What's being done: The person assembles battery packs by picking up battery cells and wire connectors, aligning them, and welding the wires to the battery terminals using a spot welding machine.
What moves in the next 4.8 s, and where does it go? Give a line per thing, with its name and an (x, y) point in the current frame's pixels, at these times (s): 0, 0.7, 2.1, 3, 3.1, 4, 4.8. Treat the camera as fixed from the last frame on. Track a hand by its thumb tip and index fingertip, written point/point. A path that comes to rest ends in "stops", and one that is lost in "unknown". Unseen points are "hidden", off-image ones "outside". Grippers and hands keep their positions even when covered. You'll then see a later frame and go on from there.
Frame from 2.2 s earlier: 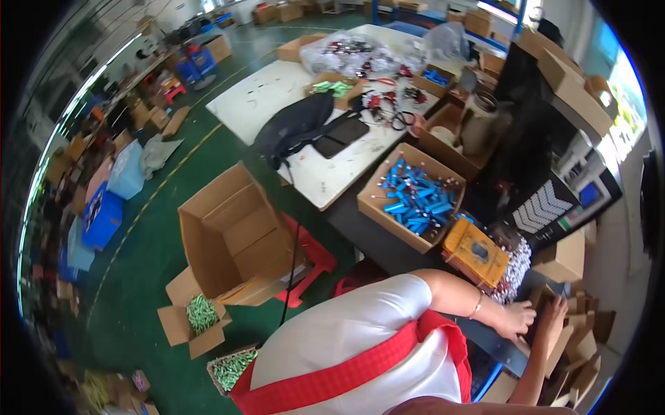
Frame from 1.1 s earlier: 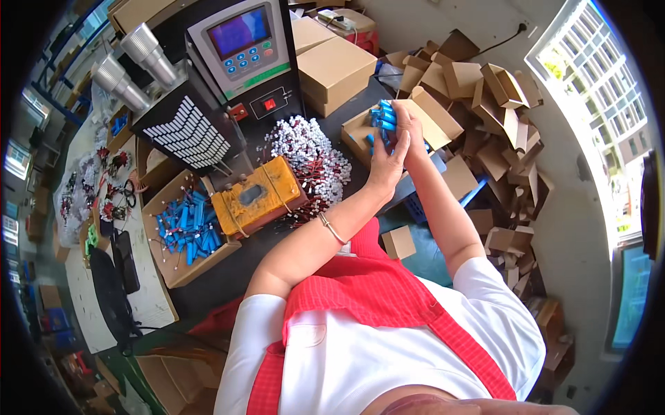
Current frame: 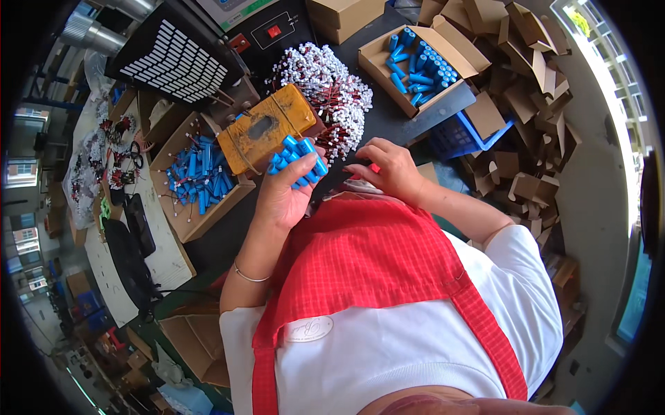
bunch of blue battery cells: (298, 163) (247, 146) (249, 155) (251, 146) (251, 145) (199, 177) (245, 141)
red and black connector wire: hidden (277, 121) (286, 151) (269, 124) (269, 123) hidden hidden
left hand: (311, 157)/(309, 141) (260, 142)/(247, 133) (249, 149)/(255, 136) (264, 138)/(248, 130) (263, 138)/(248, 130) (215, 158)/(199, 155) (261, 132)/(250, 127)
right hand: (357, 166)/(363, 160) (286, 120)/(290, 125) (294, 156)/(284, 147) (282, 126)/(274, 117) (283, 127)/(273, 117) (330, 81)/(329, 78) (317, 84)/(319, 82)

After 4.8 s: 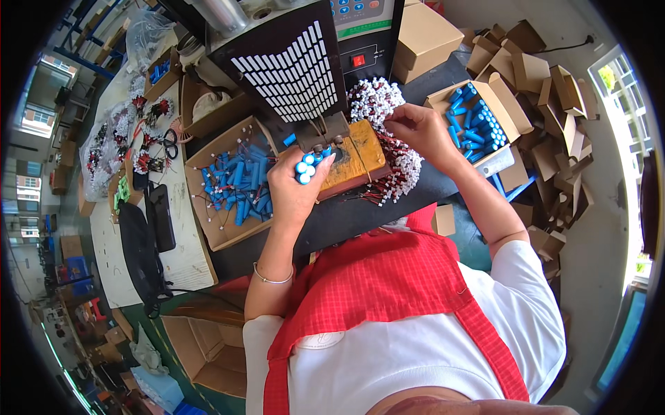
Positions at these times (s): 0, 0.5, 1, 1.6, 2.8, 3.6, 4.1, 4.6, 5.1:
bunch of blue battery cells: (310, 165) (318, 163) (316, 162) (315, 191) (315, 167) (224, 195) (281, 181) (319, 163) (320, 164)
red and black connector wire: (386, 127) (352, 139) (351, 133) (375, 199) (352, 155) hidden hidden hidden hidden
red and black connector wire: hidden hidden hidden hidden hidden (396, 126) (403, 128) (360, 151) (359, 151)
left hand: (329, 161)/(318, 153) (334, 159)/(321, 152) (333, 159)/(321, 148) (318, 178)/(319, 167) (331, 162)/(317, 152) (241, 184)/(231, 177) (305, 175)/(294, 163) (335, 159)/(321, 152) (335, 160)/(324, 151)
right hand: (389, 124)/(390, 123) (354, 136)/(350, 139) (347, 140)/(342, 139) (359, 194)/(353, 186) (355, 157)/(349, 148) (401, 129)/(401, 125) (407, 133)/(408, 128) (371, 159)/(374, 152) (372, 157)/(370, 149)

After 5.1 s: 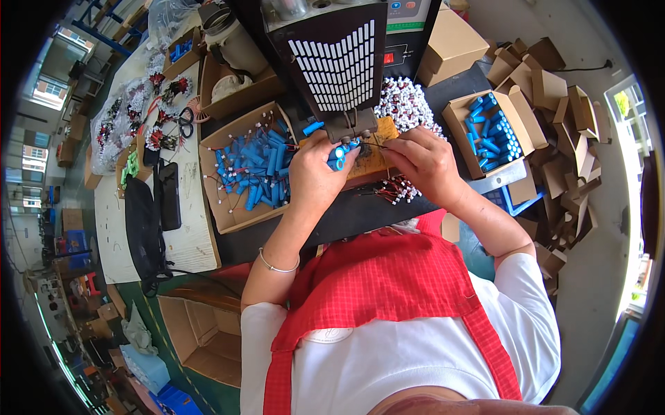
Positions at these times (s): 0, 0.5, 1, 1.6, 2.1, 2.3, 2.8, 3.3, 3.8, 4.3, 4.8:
bunch of blue battery cells: (340, 156) (316, 154) (332, 156) (328, 158) (251, 174) (274, 170) (338, 155) (339, 156) (326, 161) (337, 158) (341, 157)
red and black connector wire: (380, 146) (369, 171) (372, 146) (364, 141) hidden hidden hidden hidden hidden hidden hidden
red and black connector wire: hidden hidden hidden hidden hidden (438, 114) (390, 136) (382, 134) (386, 154) (370, 152) (373, 148)
left hand: (355, 153)/(345, 142) (341, 155)/(335, 149) (349, 155)/(341, 150) (345, 152)/(333, 149) (261, 167)/(257, 156) (282, 162)/(285, 154) (355, 157)/(346, 144) (356, 153)/(346, 143) (351, 161)/(346, 151) (348, 155)/(340, 140) (351, 154)/(344, 140)
right hand: (392, 154)/(391, 146) (380, 173)/(378, 169) (375, 149)/(373, 150) (367, 145)/(364, 144) (437, 130)/(435, 125) (444, 117)/(445, 116) (412, 134)/(411, 133) (394, 136)/(395, 133) (391, 154)/(388, 147) (370, 157)/(370, 159) (370, 153)/(371, 153)

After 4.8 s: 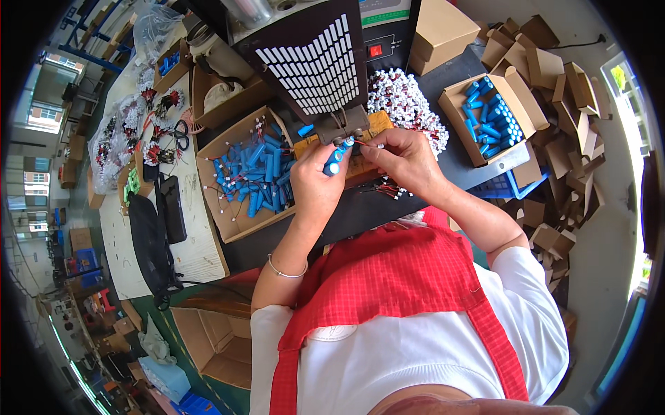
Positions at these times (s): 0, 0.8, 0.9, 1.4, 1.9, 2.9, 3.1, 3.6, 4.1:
bunch of blue battery cells: (337, 158) (264, 182) (285, 176) (339, 173) (324, 159) (323, 154) (324, 156) (338, 156) (336, 157)
red and black connector wire: hidden (434, 103) (434, 105) (381, 151) (351, 221) (398, 191) (407, 163) (379, 136) (388, 132)
left hand: (347, 154)/(338, 140) (281, 172)/(277, 157) (299, 170)/(297, 153) (363, 174)/(358, 157) (344, 156)/(330, 145) (341, 151)/(325, 136) (339, 152)/(327, 136) (350, 153)/(343, 140) (349, 153)/(341, 142)
right hand: (366, 151)/(366, 151) (440, 102)/(435, 99) (440, 102)/(433, 98) (401, 141)/(407, 109) (378, 152)/(379, 147) (386, 198)/(386, 195) (390, 163)/(392, 161) (377, 138)/(378, 135) (374, 133)/(375, 135)

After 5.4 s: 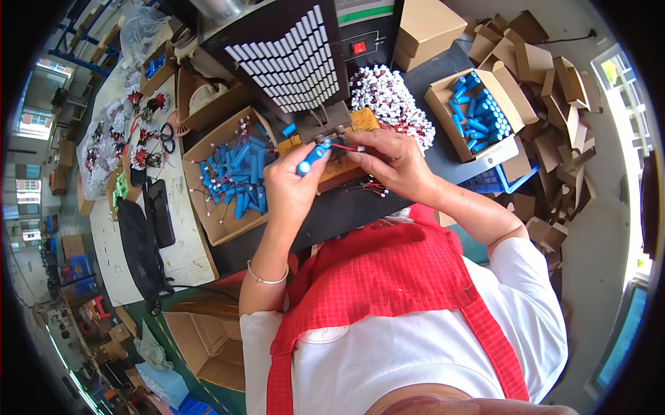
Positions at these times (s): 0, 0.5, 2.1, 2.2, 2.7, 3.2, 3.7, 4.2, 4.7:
bunch of blue battery cells: (313, 158) (235, 183) (322, 154) (322, 154) (302, 168) (316, 157) (270, 167) (276, 168) (329, 144)
red and black connector wire: hidden (394, 122) (348, 147) (350, 147) (348, 201) (347, 141) hidden hidden hidden
red and black connector wire: hidden hidden hidden hidden hidden hidden hidden (414, 104) (366, 148)
left hand: (325, 158)/(315, 150) (252, 178)/(243, 163) (334, 148)/(327, 136) (335, 151)/(327, 138) (325, 164)/(319, 141) (330, 151)/(322, 142) (289, 160)/(276, 145) (285, 173)/(278, 156) (331, 152)/(323, 142)
right hand: (357, 156)/(352, 140) (399, 123)/(403, 119) (355, 148)/(352, 147) (358, 150)/(355, 148) (364, 199)/(357, 192) (351, 146)/(352, 140) (384, 119)/(379, 108) (421, 109)/(424, 103) (382, 156)/(386, 149)

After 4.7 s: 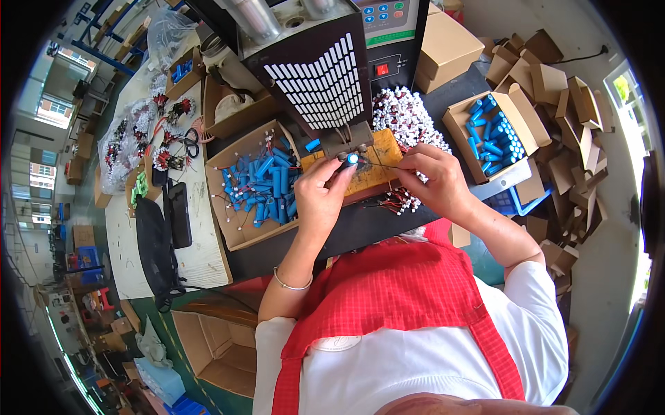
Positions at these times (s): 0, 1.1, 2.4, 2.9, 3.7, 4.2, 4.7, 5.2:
bunch of blue battery cells: (350, 161) (351, 158) (347, 165) (352, 160) (352, 157) (346, 157) (286, 177) hidden
red and black connector wire: (384, 166) (378, 166) (366, 171) (365, 160) (368, 158) (361, 151) hidden hidden
left hand: (351, 169)/(345, 158) (352, 168)/(342, 154) (350, 177)/(342, 158) (349, 167)/(342, 158) (349, 168)/(343, 154) (345, 165)/(340, 154) (300, 178)/(288, 161) (486, 183)/(485, 165)
right hand: (399, 174)/(404, 168) (389, 173)/(392, 174) (372, 180)/(371, 170) (367, 164)/(368, 162) (368, 161)/(369, 159) (363, 160)/(363, 157) (405, 157)/(403, 144) (486, 121)/(488, 120)

